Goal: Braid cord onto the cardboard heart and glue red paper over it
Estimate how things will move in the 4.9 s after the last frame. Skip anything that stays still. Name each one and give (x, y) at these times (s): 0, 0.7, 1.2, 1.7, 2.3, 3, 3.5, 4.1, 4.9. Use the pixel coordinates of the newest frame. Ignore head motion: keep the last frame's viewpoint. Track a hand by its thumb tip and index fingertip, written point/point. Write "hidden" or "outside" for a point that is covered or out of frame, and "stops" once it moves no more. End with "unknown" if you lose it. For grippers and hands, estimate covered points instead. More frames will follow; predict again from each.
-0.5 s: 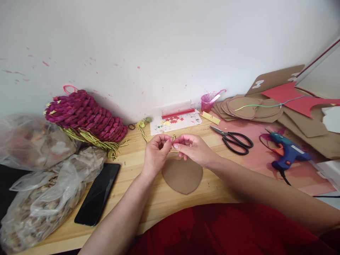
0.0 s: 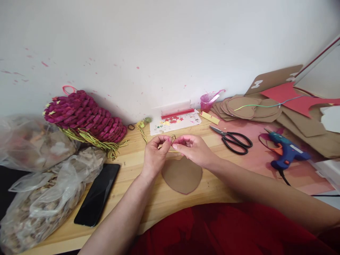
yellow-green paper cord: (173, 143) (173, 144) (177, 144) (179, 146) (171, 141) (170, 139) (171, 142) (178, 148) (175, 144)
left hand: (171, 139)/(171, 141) (172, 138)/(170, 142) (178, 142)/(174, 144) (181, 145)/(177, 146) (168, 139)/(167, 140) (168, 137)/(166, 138) (170, 137)/(168, 140) (180, 146)/(176, 146) (172, 140)/(171, 141)
right hand: (172, 146)/(172, 146) (175, 144)/(176, 145) (177, 142)/(169, 137) (177, 140)/(176, 141) (172, 149)/(174, 151) (172, 147)/(173, 148) (176, 140)/(174, 138) (178, 146)/(176, 144) (172, 147)/(176, 149)

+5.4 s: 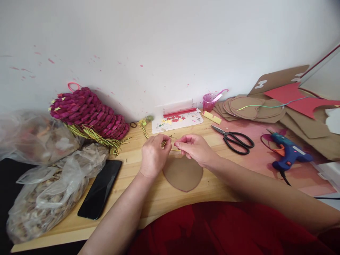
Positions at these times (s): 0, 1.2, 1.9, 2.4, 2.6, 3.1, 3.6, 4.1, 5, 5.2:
yellow-green paper cord: (172, 144) (175, 142) (179, 148) (176, 146) (175, 142) (178, 148) stops
left hand: (168, 141)/(170, 141) (171, 140)/(172, 140) (173, 149)/(177, 151) (174, 142)/(175, 142) (171, 141)/(172, 141) (173, 147)/(175, 148) (172, 143)/(175, 144) (173, 143)/(175, 144) (174, 144)/(177, 145) (175, 144)/(178, 146)
right hand: (173, 144)/(176, 146) (175, 147)/(177, 147) (181, 141)/(180, 143) (176, 146)/(179, 145) (174, 146)/(178, 147) (182, 143)/(180, 145) (178, 150)/(179, 147) (177, 146)/(180, 145) (179, 147)/(181, 145) (180, 147)/(180, 145)

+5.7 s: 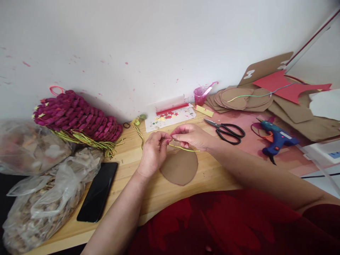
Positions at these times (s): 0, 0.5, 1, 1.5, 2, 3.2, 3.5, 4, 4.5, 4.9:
left hand: (166, 140)/(169, 139) (168, 141)/(170, 140) (169, 141)/(170, 142) (170, 141)/(168, 140) (171, 143)/(167, 141) (171, 141)/(165, 134) (168, 139)/(165, 133) (168, 140)/(171, 139) stops

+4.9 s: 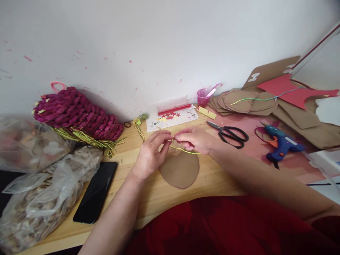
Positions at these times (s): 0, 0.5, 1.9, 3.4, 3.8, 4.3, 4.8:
left hand: (169, 141)/(174, 138) (170, 142)/(173, 142) (178, 147)/(174, 142) (172, 141)/(166, 141) (172, 140)/(166, 140) (173, 142)/(166, 142) (174, 141)/(168, 142)
right hand: (175, 139)/(179, 140) (174, 141)/(177, 145) (175, 145)/(175, 146) (175, 142)/(172, 139) (173, 141)/(172, 142) (172, 140)/(176, 140) (181, 122)/(184, 125)

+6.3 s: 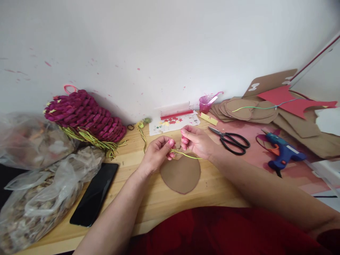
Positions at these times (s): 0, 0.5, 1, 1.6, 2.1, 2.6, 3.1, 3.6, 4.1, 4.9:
left hand: (177, 142)/(174, 145) (180, 147)/(174, 148) (185, 153)/(181, 155) (184, 150)/(179, 143) (179, 146)/(177, 147) (177, 142)/(174, 143) (175, 140)/(172, 142) (177, 142)/(176, 142) (184, 152)/(183, 152) (172, 138)/(172, 134)
right hand: (181, 130)/(185, 134) (179, 131)/(184, 135) (179, 132)/(184, 134) (185, 126)/(189, 129) (183, 126)/(188, 130) (184, 128)/(188, 128) (171, 145)/(167, 140) (175, 138)/(178, 142) (183, 125)/(185, 129) (187, 124)/(189, 128)

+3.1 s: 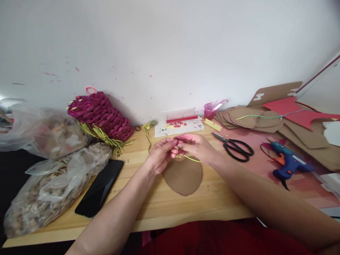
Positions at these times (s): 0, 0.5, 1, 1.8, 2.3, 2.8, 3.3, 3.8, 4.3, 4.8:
yellow-green paper cord: (180, 150) (181, 151) (185, 152) (187, 150) (183, 150) (184, 148) (172, 143) (171, 144) (174, 151) (174, 151)
left hand: (179, 141)/(176, 143) (182, 143)/(180, 144) (187, 154)/(186, 154) (177, 139)/(177, 135) (184, 146)/(185, 150) (180, 143)/(182, 148) (175, 138)/(179, 141) (173, 136)/(175, 137) (176, 136)/(179, 139) (178, 138)/(180, 142)
right hand: (175, 145)/(172, 140) (180, 139)/(182, 143) (187, 127)/(189, 131) (192, 125)/(193, 130) (186, 130)/(190, 136) (200, 117)/(201, 124) (175, 157)/(174, 158) (177, 164)/(183, 165) (228, 146)/(229, 145) (230, 146)/(238, 152)

